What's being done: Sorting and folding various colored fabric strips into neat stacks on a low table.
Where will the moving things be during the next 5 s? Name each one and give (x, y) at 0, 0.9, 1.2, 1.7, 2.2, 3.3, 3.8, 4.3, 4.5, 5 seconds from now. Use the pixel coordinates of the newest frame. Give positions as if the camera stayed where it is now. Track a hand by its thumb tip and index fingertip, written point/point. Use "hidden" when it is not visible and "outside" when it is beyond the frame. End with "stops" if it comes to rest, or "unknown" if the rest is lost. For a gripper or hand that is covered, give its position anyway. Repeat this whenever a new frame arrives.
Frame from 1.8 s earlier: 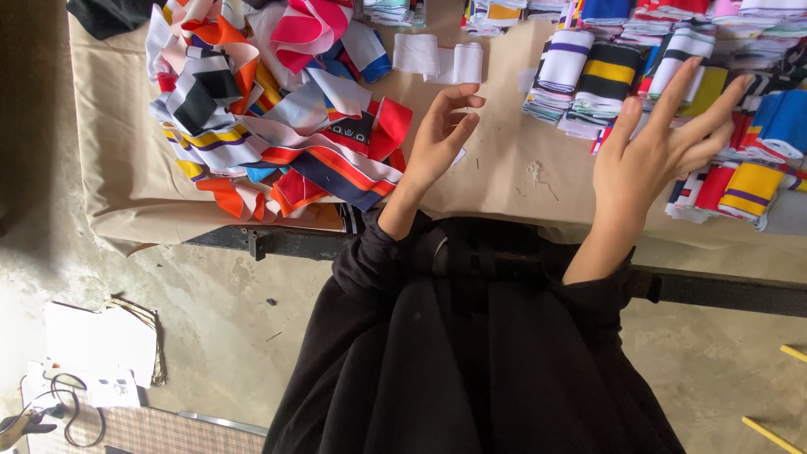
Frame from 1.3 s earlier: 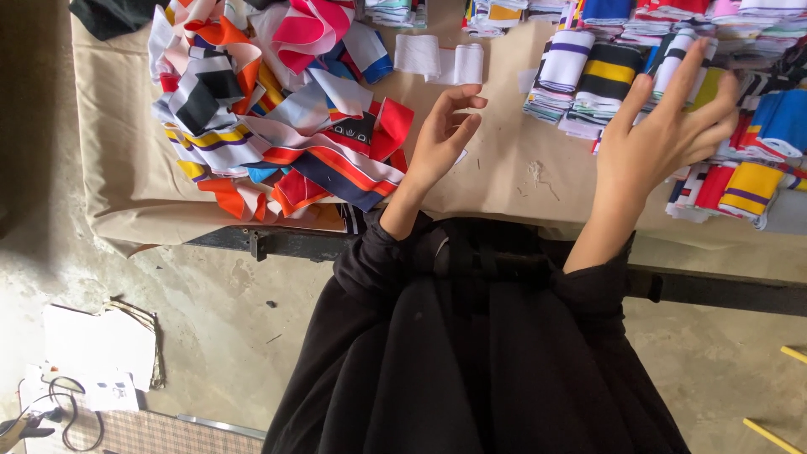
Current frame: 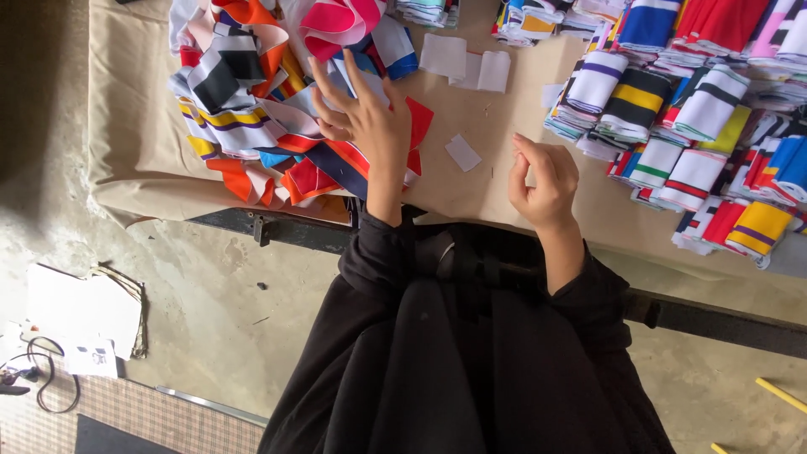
pink and white fabric strip: (338, 24) (460, 127) (481, 183) (481, 192) (483, 184) (476, 180) (499, 170) stops
left hand: (385, 84)/(346, 54) (446, 118)/(443, 94) (466, 198)/(478, 187) (496, 164)/(488, 147) (499, 136)/(497, 139) (453, 118)/(460, 116) (491, 131)/(491, 130) (506, 137)/(511, 133) (499, 131)/(508, 127) (506, 129)/(518, 124)
right hand: (525, 153)/(517, 137) (506, 163)/(474, 165) (533, 144)/(496, 138) (511, 145)/(499, 137) (519, 157)/(528, 122) (497, 229)/(501, 234) (517, 198)/(514, 164) (517, 159)/(528, 154) (521, 154)/(531, 149) (535, 144)/(524, 154)

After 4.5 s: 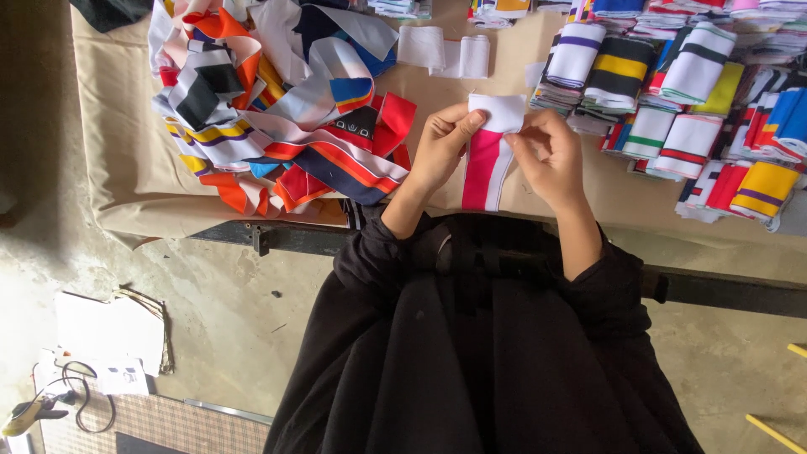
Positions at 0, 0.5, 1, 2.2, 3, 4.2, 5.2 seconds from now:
left hand: (482, 114)/(491, 109) (488, 111)/(501, 104) (501, 122)/(503, 104) (482, 118)/(495, 127) (506, 126)/(505, 105) (497, 133)/(497, 135) (481, 121)/(496, 104)
right hand: (507, 135)/(517, 129) (520, 124)/(510, 135) (523, 120)/(522, 121) (530, 121)/(509, 132) (520, 129)/(524, 120) (529, 129)/(502, 118) (523, 133)/(510, 133)

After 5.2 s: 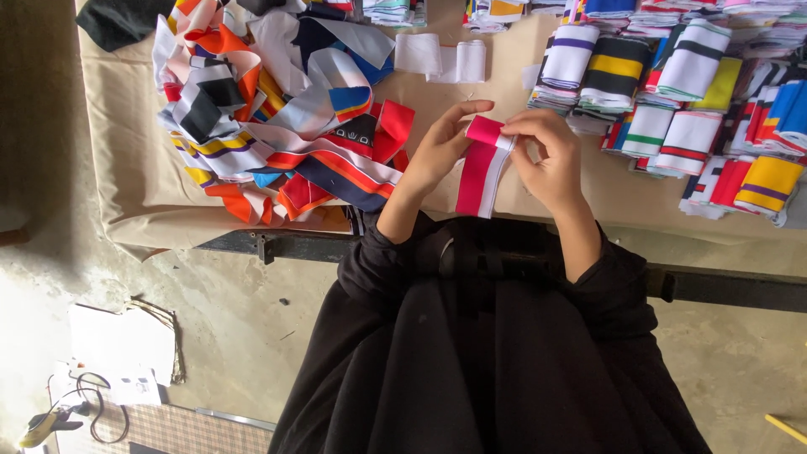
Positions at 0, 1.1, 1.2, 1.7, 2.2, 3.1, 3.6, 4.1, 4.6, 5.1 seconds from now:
pink and white fabric strip: (485, 156) (496, 132) (496, 134) (493, 151) (491, 123) (486, 128) (493, 122) (482, 129) (484, 132) (630, 67)
left hand: (474, 122)/(488, 104) (488, 136)/(482, 87) (489, 132)/(486, 96) (473, 118)/(497, 123) (488, 114)/(490, 121) (480, 118)/(481, 88) (474, 113)/(474, 86) (478, 123)/(467, 82) (491, 134)/(468, 74) (483, 128)/(474, 81)
right hand: (514, 132)/(501, 132) (513, 130)/(514, 122) (514, 127)/(514, 122) (519, 127)/(501, 138) (511, 132)/(523, 91) (509, 132)/(514, 99) (514, 130)/(507, 121) (498, 144)/(484, 143) (499, 151)/(495, 143) (629, 102)/(621, 107)

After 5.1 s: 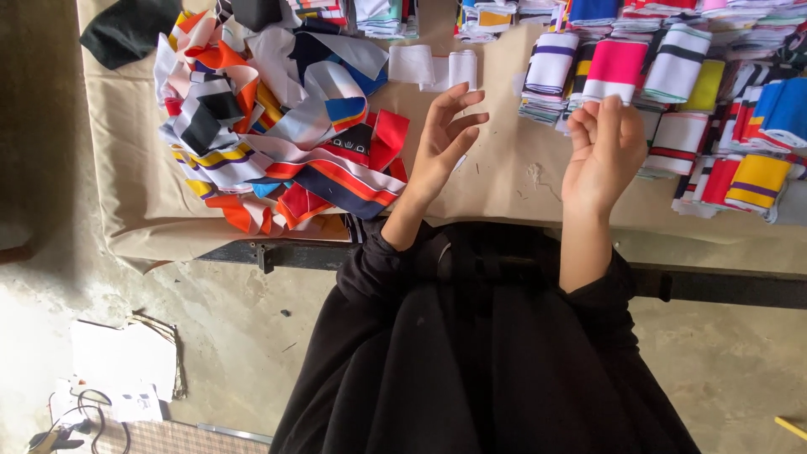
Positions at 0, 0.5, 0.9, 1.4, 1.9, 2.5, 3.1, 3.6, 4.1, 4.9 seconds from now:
left hand: (475, 134)/(465, 89) (523, 132)/(522, 70) (532, 133)/(532, 70) (534, 138)/(531, 67) (535, 139)/(533, 69) stops
right hand: (614, 104)/(607, 109) (611, 96)/(604, 96) (610, 101)/(600, 119) (588, 111)/(616, 83) (594, 99)/(583, 75) (589, 96)/(586, 86) (606, 109)/(608, 76) (620, 83)/(623, 71) (586, 93)/(593, 72) (606, 106)/(596, 65)

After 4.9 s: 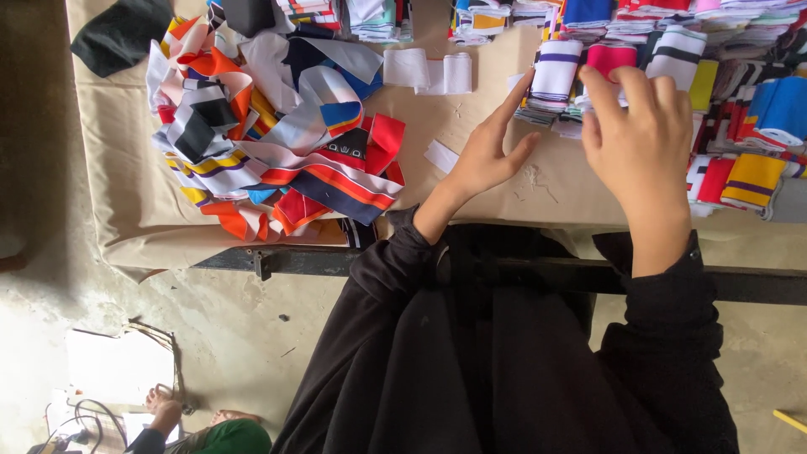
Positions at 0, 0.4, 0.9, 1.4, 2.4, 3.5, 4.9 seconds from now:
left hand: (531, 145)/(529, 77) (531, 145)/(529, 77) (531, 143)/(529, 77) (531, 143)/(529, 77) (530, 144)/(528, 78) (548, 134)/(508, 103) (571, 113)/(513, 66)
right hand: (601, 109)/(589, 69) (601, 96)/(595, 82) (585, 99)/(589, 74) (578, 94)/(574, 84) (598, 98)/(601, 82) (591, 97)/(593, 79) (602, 87)/(599, 81)

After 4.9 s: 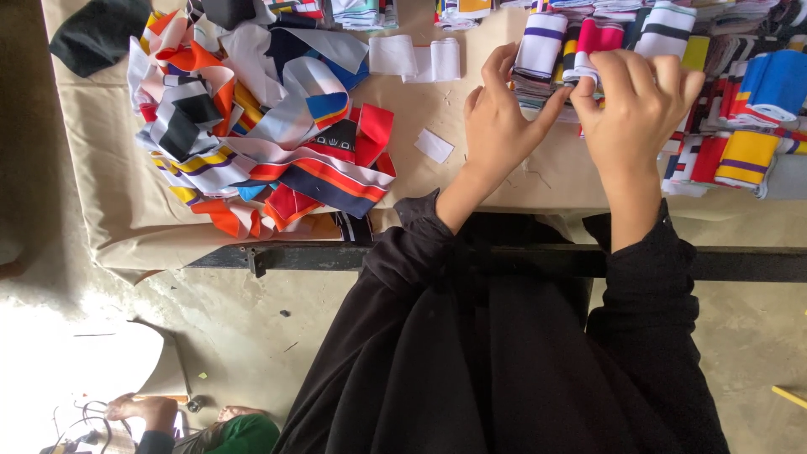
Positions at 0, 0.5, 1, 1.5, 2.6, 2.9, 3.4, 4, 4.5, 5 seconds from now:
left hand: (567, 93)/(505, 47) (560, 90)/(509, 42) (532, 107)/(521, 43) (533, 122)/(521, 42) (527, 127)/(529, 41) (523, 126)/(515, 37) (504, 107)/(508, 50) (516, 113)/(523, 51) (514, 112)/(519, 49) (431, 56)/(420, 67)
right hand: (599, 64)/(595, 58) (577, 80)/(581, 51) (583, 80)/(578, 54) (568, 98)/(580, 49) (576, 76)/(573, 75) (582, 96)/(585, 74) (612, 96)/(616, 60) (623, 69)/(616, 64) (610, 89)/(592, 68) (551, 110)/(524, 98)

